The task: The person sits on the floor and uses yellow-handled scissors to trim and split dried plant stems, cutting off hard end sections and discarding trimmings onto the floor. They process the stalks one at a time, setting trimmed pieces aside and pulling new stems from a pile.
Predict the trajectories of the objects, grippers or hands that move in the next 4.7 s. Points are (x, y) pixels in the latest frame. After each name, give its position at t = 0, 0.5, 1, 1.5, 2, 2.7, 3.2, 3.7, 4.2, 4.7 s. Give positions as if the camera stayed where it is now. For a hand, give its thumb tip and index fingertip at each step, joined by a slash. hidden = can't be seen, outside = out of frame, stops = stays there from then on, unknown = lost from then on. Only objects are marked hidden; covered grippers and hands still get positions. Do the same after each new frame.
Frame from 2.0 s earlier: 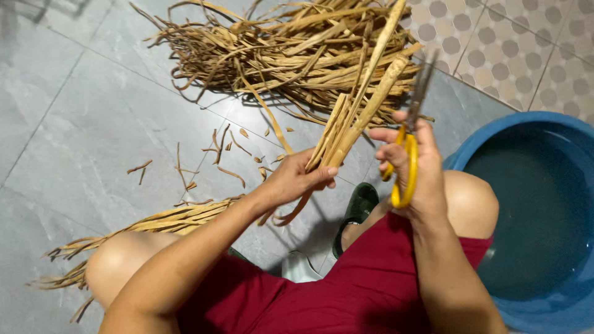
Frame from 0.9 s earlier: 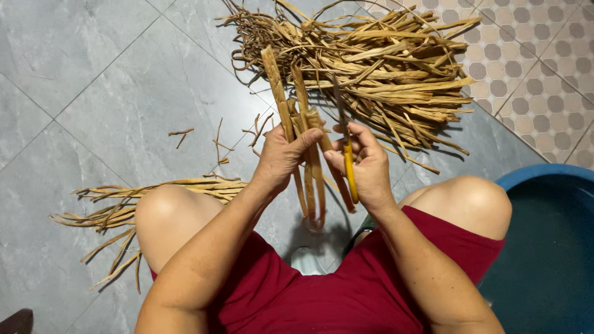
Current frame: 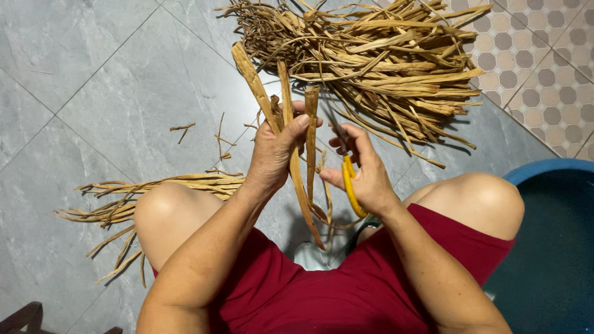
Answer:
yellow-handled scissors: (345, 156) (338, 158) (341, 155) (352, 140) (378, 130) (368, 154) (362, 154) (359, 157) (365, 152) (356, 142)
small bunch of dried stems: (293, 139) (300, 145) (300, 146) (307, 155) (315, 158) (305, 151) (295, 147) (297, 143) (296, 146) (312, 152)
left hand: (305, 120)/(307, 109) (308, 124)/(312, 121) (312, 125)/(315, 124) (320, 135)/(327, 129) (329, 144)/(347, 156) (315, 135)/(333, 142) (315, 141)/(321, 122) (314, 142)/(320, 115) (315, 138)/(323, 118) (327, 161)/(336, 123)
right hand: (320, 175)/(339, 126) (313, 177)/(335, 128) (315, 167)/(325, 143) (327, 154)/(340, 126) (350, 140)/(367, 115) (346, 161)/(358, 130) (339, 166)/(352, 132) (336, 171)/(351, 139) (342, 159)/(351, 143) (332, 152)/(344, 123)

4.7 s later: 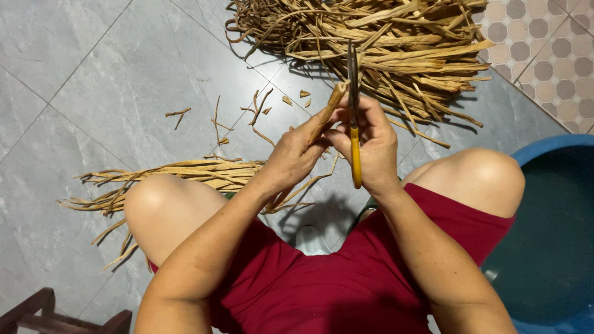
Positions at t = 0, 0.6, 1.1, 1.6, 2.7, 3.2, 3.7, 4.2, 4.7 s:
yellow-handled scissors: (354, 122) (390, 100) (418, 93) (369, 119) (365, 125) (382, 104) (371, 113) (355, 126) (335, 139)
small bunch of dried stems: (308, 135) (308, 139) (296, 140) (282, 131) (293, 145) (313, 142) (301, 139) (294, 133) (290, 127)
left hand: (324, 143)/(333, 103) (320, 126)/(332, 134) (320, 135)/(319, 127) (305, 119)/(302, 118) (312, 133)/(311, 126) (323, 131)/(330, 134) (325, 135)/(320, 116) (311, 116)/(311, 110) (305, 110)/(304, 102)
right hand: (329, 133)/(341, 103) (361, 113)/(373, 88) (384, 100)/(404, 79) (344, 137)/(356, 101) (334, 141)/(351, 105) (356, 118)/(367, 87) (342, 122)/(358, 95) (328, 136)/(347, 96) (311, 159)/(330, 112)

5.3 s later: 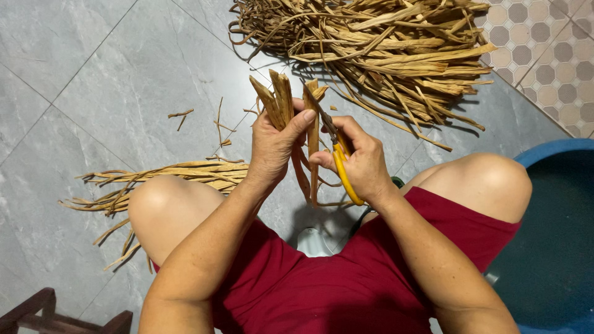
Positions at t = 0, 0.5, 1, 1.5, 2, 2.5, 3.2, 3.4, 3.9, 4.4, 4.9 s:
yellow-handled scissors: (336, 143) (348, 126) (353, 112) (326, 125) (410, 98) (308, 192) (302, 208) (313, 190) (353, 146) (353, 146) (378, 133)
small bunch of dried stems: (293, 130) (299, 135) (315, 142) (274, 111) (417, 98) (265, 120) (253, 124) (241, 132) (252, 156) (248, 168) (236, 167)
left hand: (310, 114)/(306, 108) (310, 118)/(315, 113) (322, 115)/(333, 112) (272, 97)/(281, 86) (311, 124)/(333, 157) (246, 66)/(263, 58) (221, 62)/(250, 52) (205, 59)/(234, 53) (267, 107)/(293, 118) (292, 138)/(304, 151) (270, 131)/(288, 140)
right hand: (310, 159)/(325, 129) (322, 141)/(335, 115) (331, 122)/(343, 97) (302, 153)/(325, 109) (369, 108)/(396, 90) (299, 196)/(294, 182) (298, 213)/(288, 195) (315, 202)/(300, 181) (334, 169)/(344, 122) (333, 171)/(346, 129) (356, 142)/(361, 123)

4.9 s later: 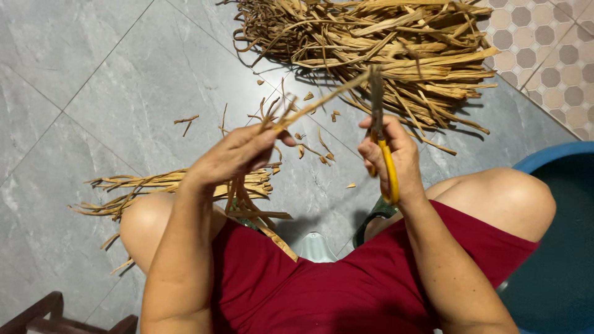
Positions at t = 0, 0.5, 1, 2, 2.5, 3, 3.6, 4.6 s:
yellow-handled scissors: (380, 137) (390, 116) (389, 111) (357, 97) (372, 94) (382, 107) (532, 74) (561, 92)
small bunch of dried stems: (239, 172) (219, 166) (198, 175) (326, 132) (162, 153) (193, 185) hidden hidden
left hand: (273, 135)/(290, 145) (233, 138)/(258, 151) (199, 145)/(226, 159) (335, 184)/(328, 153) (128, 140)/(148, 136) (191, 176)/(198, 174) (224, 130)/(209, 134) (353, 55)/(352, 68)
right hand: (357, 146)/(363, 128) (379, 118)/(374, 104) (390, 104)/(373, 109) (327, 105)/(342, 89) (357, 99)/(365, 84) (368, 115)/(377, 100) (513, 82)/(516, 59) (573, 100)/(532, 101)

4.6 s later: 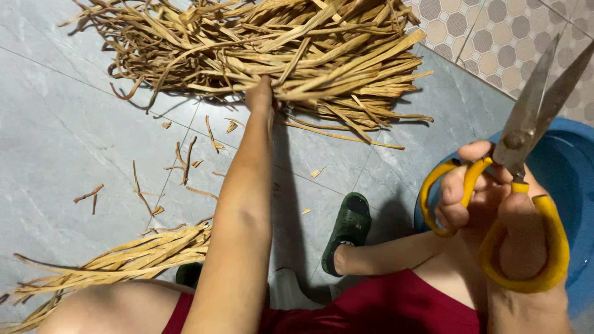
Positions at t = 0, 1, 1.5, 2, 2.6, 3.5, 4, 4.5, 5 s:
yellow-handled scissors: (506, 172) (323, 189) (273, 179) (321, 130) (281, 158) (257, 183) (294, 156) (270, 199) (262, 202)
small bunch of dried stems: (292, 85) (211, 197) (245, 186) (280, 200) (243, 213) (209, 204) (240, 223) (152, 216) (169, 209)
left hand: (268, 68)/(273, 81) (194, 175)/(203, 160) (211, 196)/(205, 162) (257, 223)/(269, 213) (246, 222)/(256, 206) (223, 193)/(216, 180) (254, 221)/(260, 210) (106, 207)/(124, 173) (171, 202)/(171, 173)
right hand: (522, 201)/(474, 168) (289, 219)/(304, 165) (255, 207)/(260, 174) (296, 142)/(296, 139) (259, 181)/(264, 156) (243, 207)/(245, 183) (273, 175)/(276, 151) (256, 207)/(259, 198) (248, 211)/(247, 199)

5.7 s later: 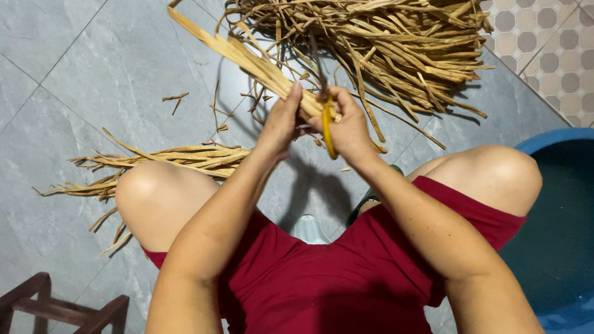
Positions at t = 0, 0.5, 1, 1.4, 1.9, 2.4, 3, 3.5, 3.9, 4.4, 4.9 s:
yellow-handled scissors: (326, 102) (350, 86) (370, 80) (376, 68) (377, 65) (361, 99) (347, 111) (352, 99) (332, 123) (336, 117) (335, 115)
small bunch of dried stems: (274, 82) (291, 104) (320, 113) (313, 114) (314, 125) (269, 114) (259, 116) (256, 115) (258, 112) stops
left hand: (300, 83)/(313, 97) (313, 118)/(317, 88) (341, 113)/(328, 100) (317, 97)/(323, 102) (329, 127)/(326, 120) (272, 105)/(278, 110) (271, 108)/(274, 110) (277, 112)/(271, 109) (281, 109)/(273, 106) (275, 105)/(275, 102) (278, 108)/(274, 102)
right hand: (309, 120)/(318, 95) (336, 110)/(338, 89) (342, 96)/(360, 72) (352, 86)/(361, 74) (351, 78)/(361, 62) (341, 121)/(347, 85) (329, 130)/(334, 112) (330, 114)/(338, 91) (314, 143)/(324, 108) (315, 135)/(326, 101) (315, 134)/(324, 105)

